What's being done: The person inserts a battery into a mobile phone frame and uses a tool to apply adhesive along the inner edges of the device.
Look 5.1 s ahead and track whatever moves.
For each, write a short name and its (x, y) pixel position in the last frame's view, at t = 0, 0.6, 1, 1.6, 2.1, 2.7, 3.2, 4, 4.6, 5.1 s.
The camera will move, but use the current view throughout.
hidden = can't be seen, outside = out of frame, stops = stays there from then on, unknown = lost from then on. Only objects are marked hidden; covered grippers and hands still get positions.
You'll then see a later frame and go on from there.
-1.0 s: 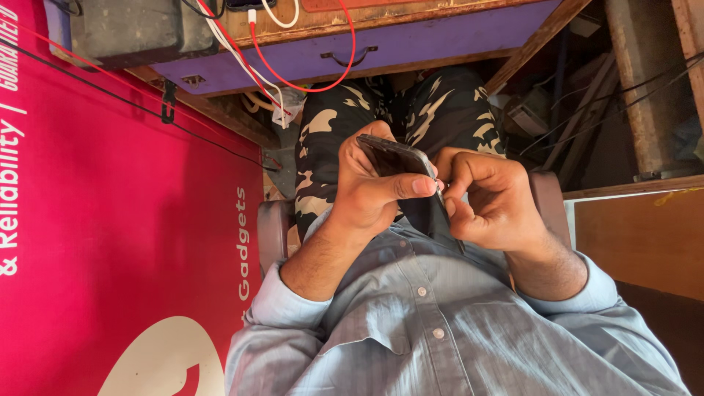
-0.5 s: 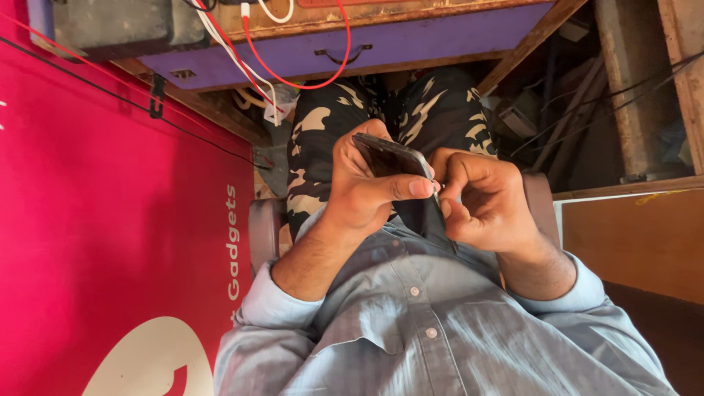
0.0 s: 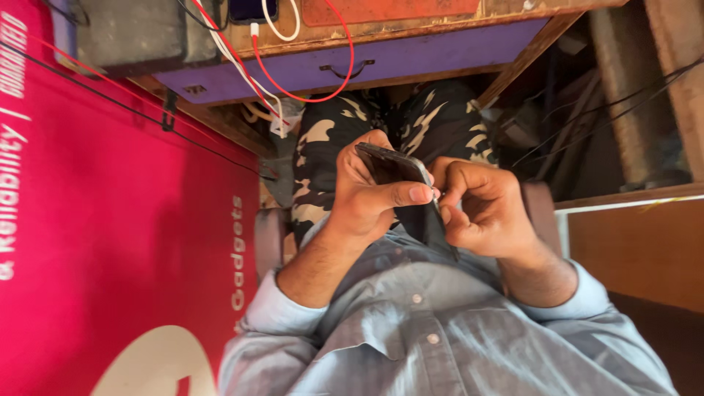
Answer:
black mobile phone: (406, 189) (408, 190) (408, 191) (406, 192) (409, 196) (413, 203) stops

